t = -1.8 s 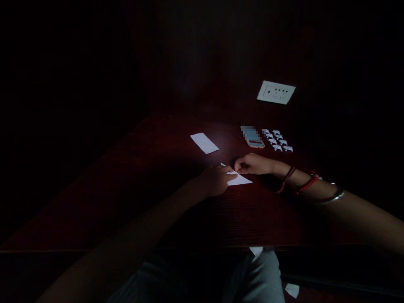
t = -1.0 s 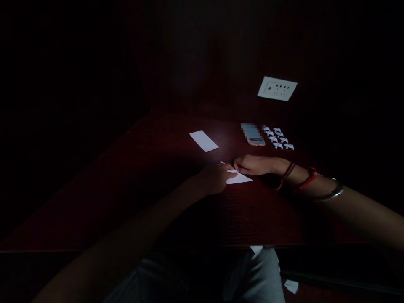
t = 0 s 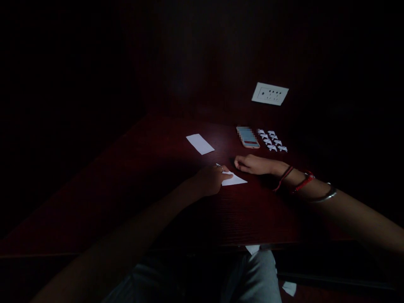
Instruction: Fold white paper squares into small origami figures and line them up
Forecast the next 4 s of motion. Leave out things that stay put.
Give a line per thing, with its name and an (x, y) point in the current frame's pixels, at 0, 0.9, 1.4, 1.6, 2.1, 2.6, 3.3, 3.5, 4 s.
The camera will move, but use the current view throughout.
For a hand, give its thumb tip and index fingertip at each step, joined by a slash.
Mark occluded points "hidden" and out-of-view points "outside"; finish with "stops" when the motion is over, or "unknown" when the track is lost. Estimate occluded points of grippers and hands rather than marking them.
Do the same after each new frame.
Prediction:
right hand: (239, 168)/(237, 169) (235, 172)/(231, 174) (237, 170)/(235, 171) (235, 171)/(233, 174) (233, 173)/(235, 175) (234, 170)/(234, 171) (235, 172)/(233, 175) (233, 172)/(233, 176) (236, 170)/(234, 172)

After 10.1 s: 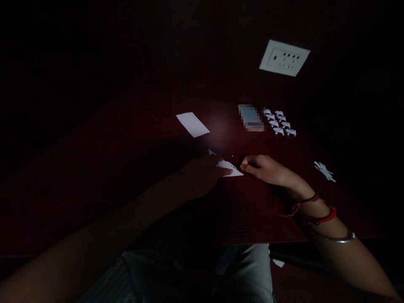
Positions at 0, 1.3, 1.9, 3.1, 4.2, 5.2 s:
left hand: (217, 177)/(231, 172) (227, 179)/(236, 176) (225, 180)/(235, 176) (224, 179)/(234, 177) (227, 176)/(232, 173) (225, 175)/(234, 170)

